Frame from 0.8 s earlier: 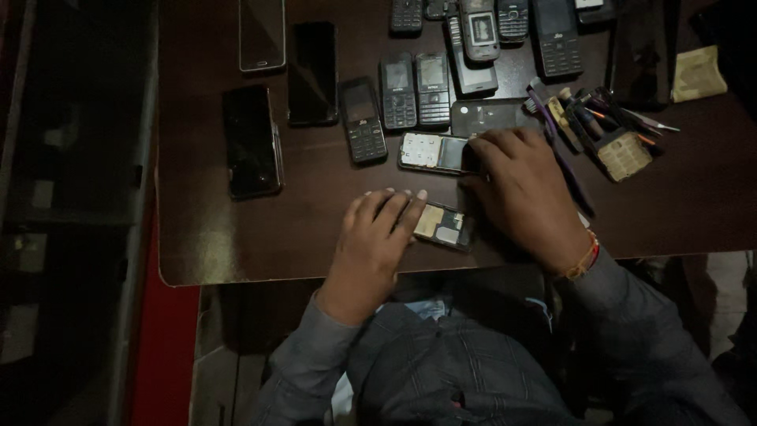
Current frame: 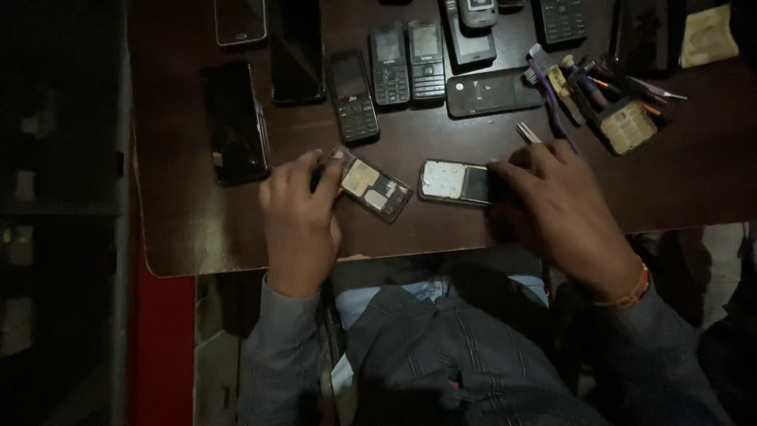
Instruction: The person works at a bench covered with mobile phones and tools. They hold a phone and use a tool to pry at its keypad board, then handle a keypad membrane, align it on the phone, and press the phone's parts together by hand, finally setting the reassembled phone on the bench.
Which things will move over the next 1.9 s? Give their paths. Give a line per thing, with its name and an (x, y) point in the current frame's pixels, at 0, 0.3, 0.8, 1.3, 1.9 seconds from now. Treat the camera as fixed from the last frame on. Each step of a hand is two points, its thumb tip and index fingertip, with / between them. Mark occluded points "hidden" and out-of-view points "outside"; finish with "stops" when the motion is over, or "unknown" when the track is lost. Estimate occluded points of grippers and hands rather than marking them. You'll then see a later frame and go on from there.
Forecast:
opened phone body with yellow label: (367, 183) (367, 182) (354, 174) stops
phone with exposed white keypad board: (464, 183) (471, 190) (468, 199) stops
left hand: (322, 200)/(340, 158) (403, 225)/(381, 174) (385, 216)/(377, 177) (447, 230)/(447, 187) (459, 245)/(437, 203)
right hand: (508, 211)/(495, 162) (502, 223)/(499, 171) (509, 218)/(488, 171) (506, 229)/(493, 169) (523, 149)/(500, 112)

